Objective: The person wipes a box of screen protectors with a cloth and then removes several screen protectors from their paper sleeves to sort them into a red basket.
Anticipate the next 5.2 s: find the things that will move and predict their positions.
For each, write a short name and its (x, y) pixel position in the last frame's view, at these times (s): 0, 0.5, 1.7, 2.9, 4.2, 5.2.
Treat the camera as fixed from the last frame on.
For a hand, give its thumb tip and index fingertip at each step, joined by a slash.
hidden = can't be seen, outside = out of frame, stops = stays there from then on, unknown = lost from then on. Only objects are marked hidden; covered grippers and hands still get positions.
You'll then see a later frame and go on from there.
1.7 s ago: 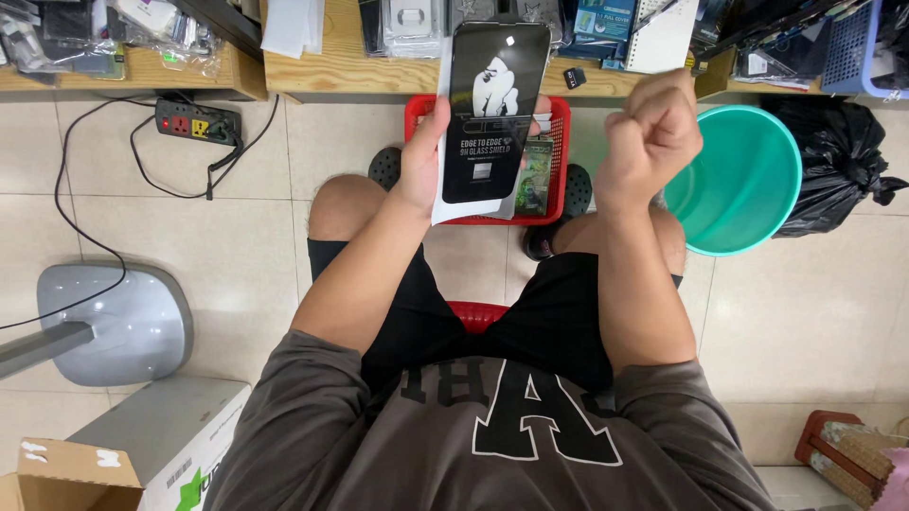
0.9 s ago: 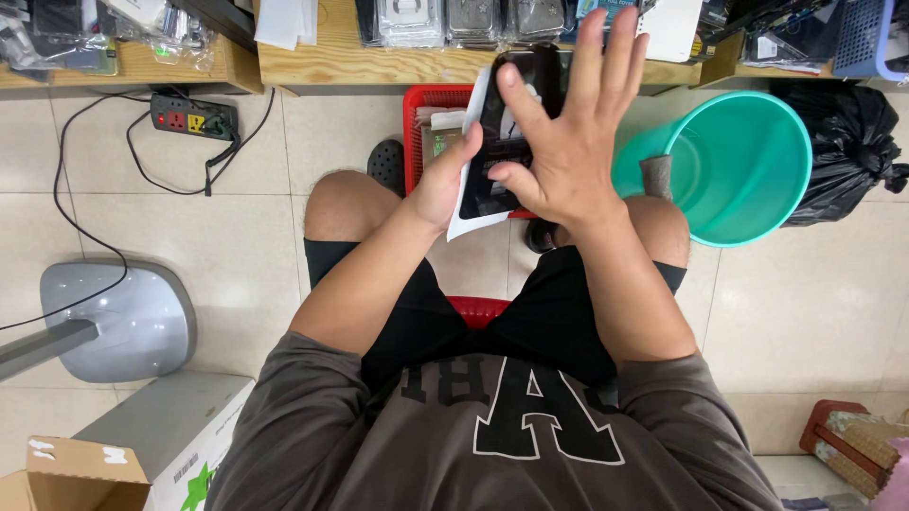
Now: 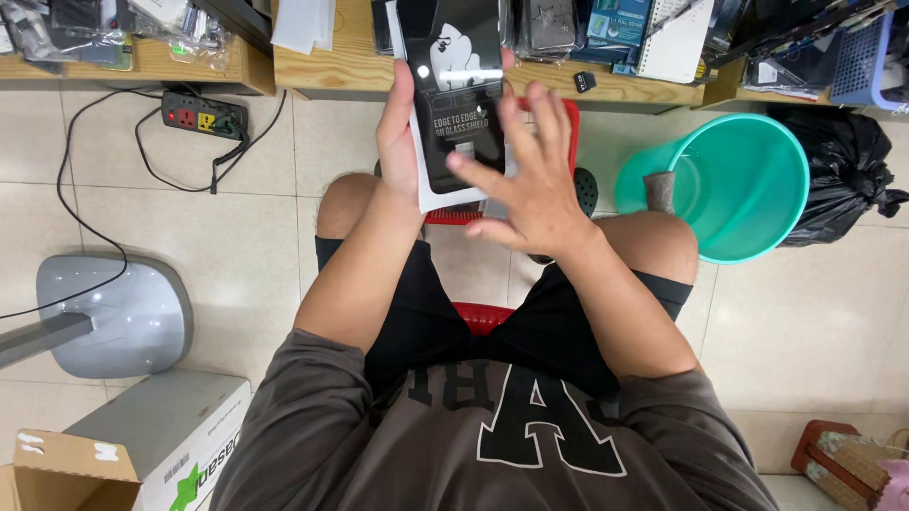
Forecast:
black glass screen protector with gorilla print: (457, 91) (429, 84) (526, 158) (504, 129) (523, 128) (579, 145)
white paper sleeve: (430, 185) (406, 141) (483, 180) (467, 185) (500, 137) (496, 134)
left hand: (400, 61)/(502, 54) (374, 59)/(454, 25) (495, 128)/(561, 135) (472, 95)/(528, 83) (514, 114)/(528, 73) (494, 101)/(522, 85)
right hand: (470, 237)/(451, 159) (431, 246)/(416, 170) (534, 201)/(524, 114) (475, 225)/(458, 138) (514, 134)/(590, 45) (671, 102)/(578, 50)

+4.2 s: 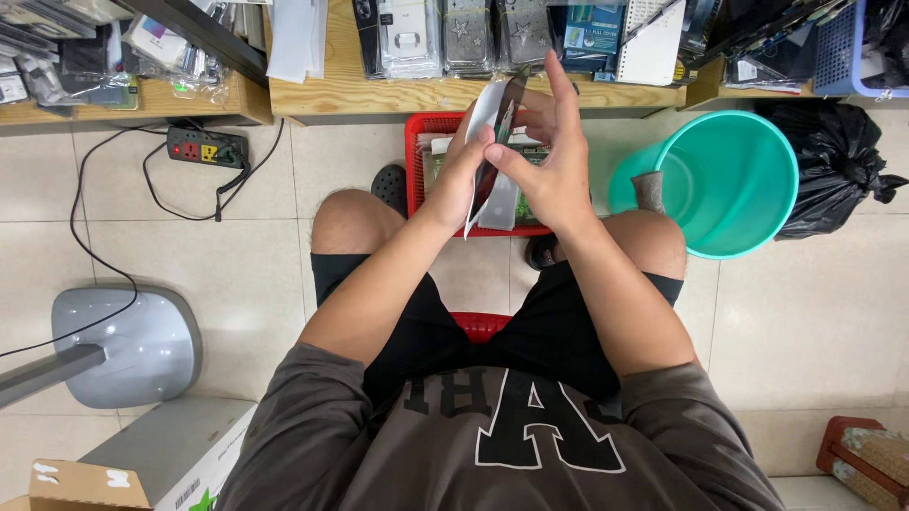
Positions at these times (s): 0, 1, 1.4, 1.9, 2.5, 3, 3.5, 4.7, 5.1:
black glass screen protector with gorilla print: (498, 139) (551, 151) (552, 155) (548, 141) (556, 147) (592, 124) (620, 89) (560, 86) (545, 86)
white paper sleeve: (479, 149) (476, 146) (476, 149) (482, 151) (484, 153) (502, 139) (506, 131) (518, 184) (507, 177)
left hand: (488, 126)/(501, 88) (468, 115)/(494, 98) (469, 115)/(507, 93) (476, 113)/(515, 93) (478, 118)/(503, 107) (493, 120)/(504, 114) (513, 135)/(496, 143) (528, 157)/(532, 149) (519, 148)/(523, 142)
right hand: (488, 145)/(554, 57) (632, 105)/(542, 63) (630, 98)/(534, 72) (618, 79)/(554, 35) (629, 90)/(545, 43) (665, 100)/(614, 19) (709, 58)/(678, 25) (652, 69)/(584, 47) (635, 68)/(567, 51)

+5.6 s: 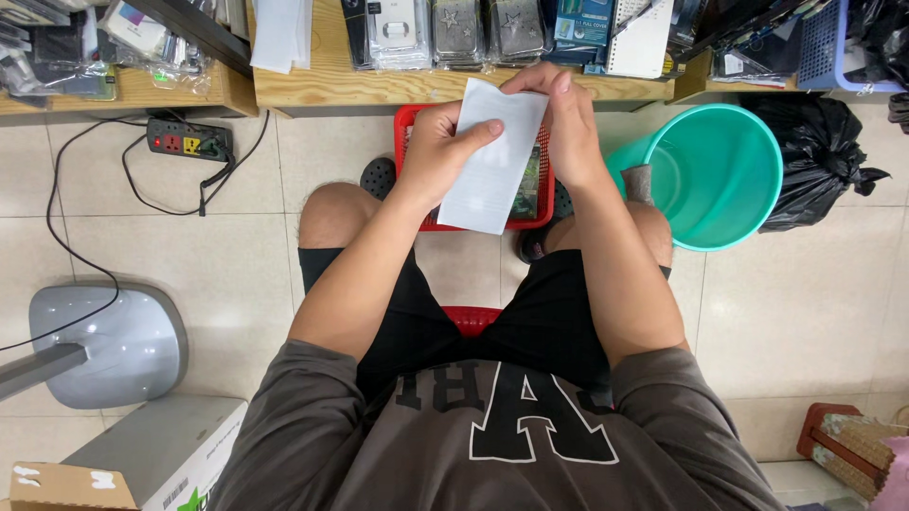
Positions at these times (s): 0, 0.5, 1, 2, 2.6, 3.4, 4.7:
white paper sleeve: (490, 156) (430, 124) (477, 161) (480, 163) (482, 195) stops
white paper sleeve: hidden hidden (444, 180) (444, 180) (440, 185) (416, 73) (414, 80)
left hand: (500, 125)/(496, 132) (436, 64)/(432, 51) (420, 56)/(413, 39) (451, 70)/(454, 55) (449, 72)/(450, 61) (426, 70)/(423, 48) (427, 55)/(428, 28)
right hand: (565, 76)/(507, 93) (482, 129)/(478, 117) (468, 188)/(469, 179) (492, 193)/(513, 188) (463, 182)/(460, 194) (495, 62)/(505, 83) (461, 129)/(463, 119)

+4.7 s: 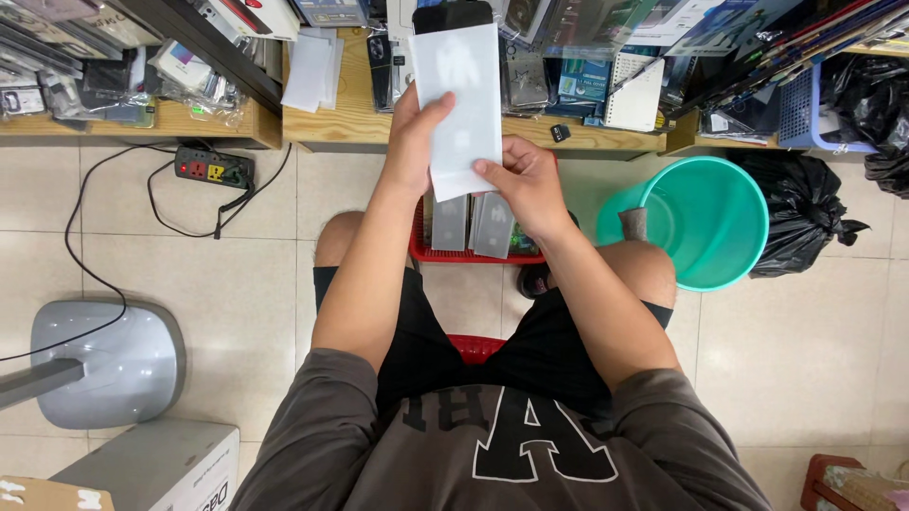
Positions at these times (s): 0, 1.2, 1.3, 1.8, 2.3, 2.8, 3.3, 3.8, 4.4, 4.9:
black glass screen protector with gorilla print: (453, 17) (551, 157) (557, 161) (632, 127) (516, 182) (497, 182) (484, 168) (422, 126) (490, 175) (426, 126)
white paper sleeve: (460, 111) (633, 201) (645, 199) (617, 206) (536, 240) (487, 226) (467, 225) (459, 157) (473, 227) (459, 180)
left hand: (452, 99)/(453, 78) (498, 157)/(583, 195) (501, 161)/(589, 202) (532, 177)/(598, 214) (479, 138)/(554, 148) (463, 124)/(530, 131) (443, 113)/(501, 118) (364, 74)/(444, 56) (458, 119)/(513, 106) (371, 75)/(449, 63)
right hand: (477, 164)/(479, 156) (593, 172)/(531, 107) (600, 173)/(537, 108) (728, 72)/(671, 35) (564, 111)/(520, 99) (579, 127)/(521, 86) (549, 144)/(496, 114) (485, 193)/(444, 196) (505, 174)/(503, 98) (433, 258)/(412, 199)

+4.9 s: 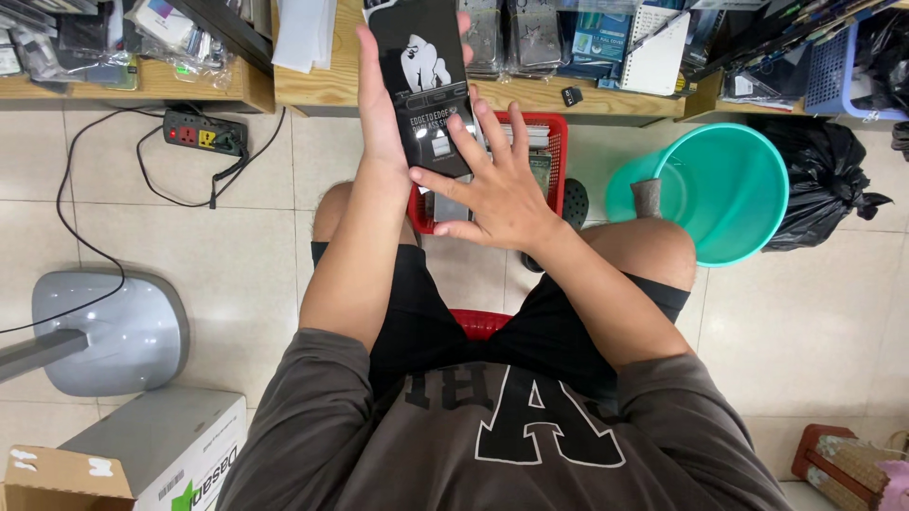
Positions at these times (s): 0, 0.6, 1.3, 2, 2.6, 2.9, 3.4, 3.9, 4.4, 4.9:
black glass screen protector with gorilla print: (426, 91) (412, 91) (474, 129) (498, 152) (473, 129) (445, 103) (466, 123) (415, 94) (449, 118) (476, 142)
white paper sleeve: (462, 174) (460, 118) (456, 214) (473, 226) (455, 216) (431, 190) (451, 199) (389, 124) (424, 199) (440, 212)
left hand: (364, 32)/(453, 17) (330, 32)/(430, 6) (430, 63)/(490, 27) (477, 88)/(518, 83) (439, 53)/(506, 47) (381, 35)/(449, 18) (421, 58)/(481, 47) (338, 29)/(397, 2) (379, 40)/(455, 22) (432, 62)/(500, 60)
right hand: (435, 237)/(412, 173) (463, 189)/(440, 133) (463, 207)/(437, 140) (488, 175)/(484, 86) (457, 204)/(438, 126) (440, 233)/(414, 169) (456, 204)/(437, 124) (438, 243)/(405, 186) (468, 208)/(447, 137) (483, 185)/(479, 105)

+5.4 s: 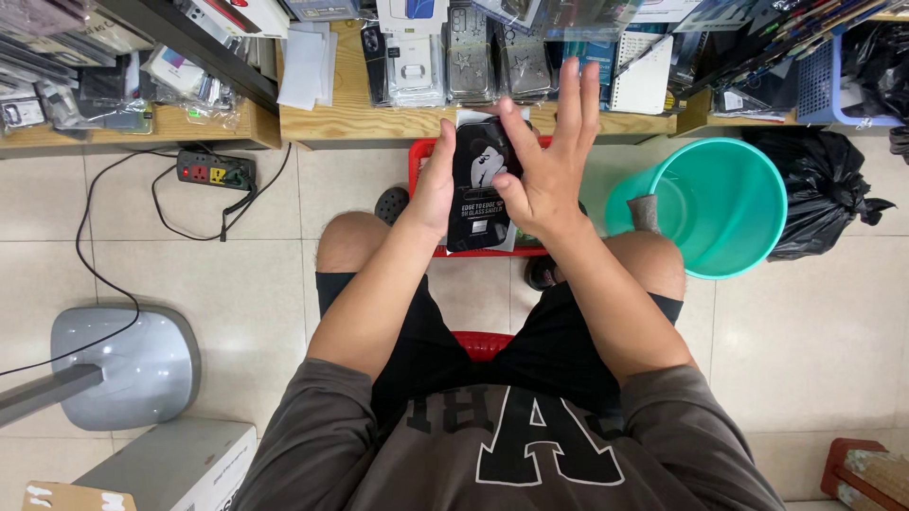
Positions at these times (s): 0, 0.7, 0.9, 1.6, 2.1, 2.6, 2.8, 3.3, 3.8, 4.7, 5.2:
black glass screen protector with gorilla print: (483, 182) (477, 174) (480, 167) (505, 137) (557, 141) (561, 154) (560, 150) (553, 141) (563, 153) (556, 140) (560, 154)
white paper sleeve: (503, 244) (446, 243) (456, 237) (472, 164) (447, 153) (466, 154) (467, 149) (470, 154) (476, 159) (479, 168) (481, 169)
left hand: (446, 122)/(495, 107) (429, 111)/(489, 95) (446, 110)/(492, 86) (452, 99)/(485, 77) (394, 82)/(436, 63) (471, 122)/(469, 103) (472, 115)/(465, 100) (478, 117)/(468, 101) (481, 120)/(479, 106) (490, 129)/(491, 109) (487, 134)/(490, 119)
right hand: (502, 185)/(504, 103) (519, 157)/(519, 87) (478, 170)/(530, 83) (503, 144)/(543, 63) (623, 79)/(570, 35) (631, 94)/(559, 63) (629, 88)/(562, 57) (612, 75)/(555, 45) (611, 85)/(565, 48) (633, 78)/(568, 40) (634, 93)/(560, 50)

